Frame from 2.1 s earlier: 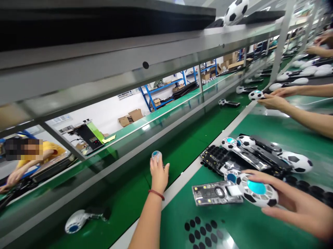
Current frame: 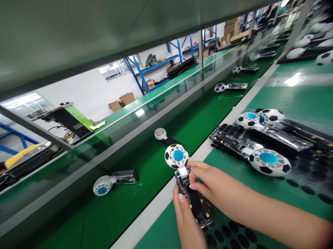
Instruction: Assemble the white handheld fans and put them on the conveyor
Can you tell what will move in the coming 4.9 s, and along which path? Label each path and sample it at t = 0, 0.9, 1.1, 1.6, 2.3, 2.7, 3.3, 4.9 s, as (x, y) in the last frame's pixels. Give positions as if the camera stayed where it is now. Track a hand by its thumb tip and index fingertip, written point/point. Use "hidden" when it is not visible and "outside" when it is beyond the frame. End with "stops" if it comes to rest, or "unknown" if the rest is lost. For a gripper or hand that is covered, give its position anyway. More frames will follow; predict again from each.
soccer-ball pattern handheld fan: (185, 181) (188, 188) (189, 192) (170, 139) (169, 127) stops
white handheld fan: (114, 182) (114, 182) (114, 182) (114, 182) (156, 150) (184, 189) (202, 187) hidden
left hand: (179, 189)/(178, 181) (185, 191)/(182, 183) (190, 192)/(183, 183) (166, 143)/(165, 145) (168, 155)/(148, 151) (180, 192)/(185, 184) (216, 210)/(187, 182) unknown
right hand: (196, 183)/(197, 191) (194, 187)/(189, 170) (210, 185)/(198, 175) (214, 222)/(209, 222) (219, 220)/(211, 220) (222, 201)/(228, 207) (213, 186)/(221, 191) unknown

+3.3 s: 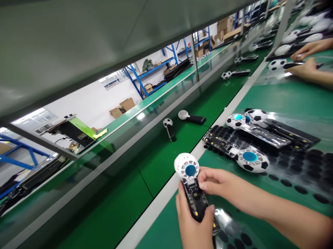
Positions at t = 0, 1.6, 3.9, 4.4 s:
soccer-ball pattern handheld fan: (238, 152) (238, 152) (220, 155) (196, 201)

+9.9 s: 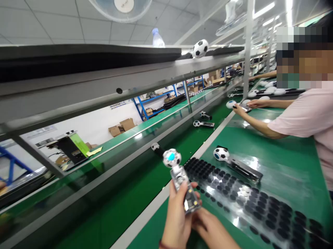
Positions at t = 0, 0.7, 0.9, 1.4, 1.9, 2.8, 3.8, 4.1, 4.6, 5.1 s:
soccer-ball pattern handheld fan: (180, 180) (160, 221) (160, 221) (161, 221) (162, 223) (139, 180) (126, 189) stops
soccer-ball pattern handheld fan: (235, 163) (235, 163) (235, 163) (235, 163) (235, 163) hidden outside outside outside outside
left hand: (186, 181)/(183, 178) (158, 223)/(164, 216) (159, 223)/(165, 216) (160, 226)/(166, 217) (164, 225)/(168, 217) (138, 176)/(134, 173) outside outside outside outside
right hand: (190, 219)/(190, 219) (172, 223)/(172, 231) (172, 224)/(171, 231) (174, 228)/(171, 233) (174, 230)/(168, 219) unknown

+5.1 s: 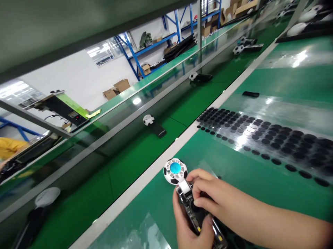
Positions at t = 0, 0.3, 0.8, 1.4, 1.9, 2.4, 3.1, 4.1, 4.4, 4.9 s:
soccer-ball pattern handheld fan: (187, 195) (187, 194) (187, 193) hidden hidden (157, 105) stops
white handheld fan: (40, 210) (40, 210) (40, 210) (40, 210) (40, 210) (67, 191) (131, 172) (160, 181) (170, 180) (178, 180)
round black adhesive pad: hidden hidden hidden hidden hidden hidden hidden (178, 179) (182, 171) (192, 143)
left hand: (204, 213)/(177, 191) (204, 212)/(177, 191) (204, 215)/(178, 192) (190, 205)/(180, 193) (175, 171)/(166, 168) (104, 154)/(93, 151) (143, 175)/(148, 175) (159, 182)/(184, 183) (168, 181)/(196, 189) (180, 187)/(184, 174)
right hand: (201, 198)/(203, 205) (201, 199)/(202, 206) (203, 204)/(202, 208) (200, 189)/(191, 186) (206, 198)/(194, 188) unknown

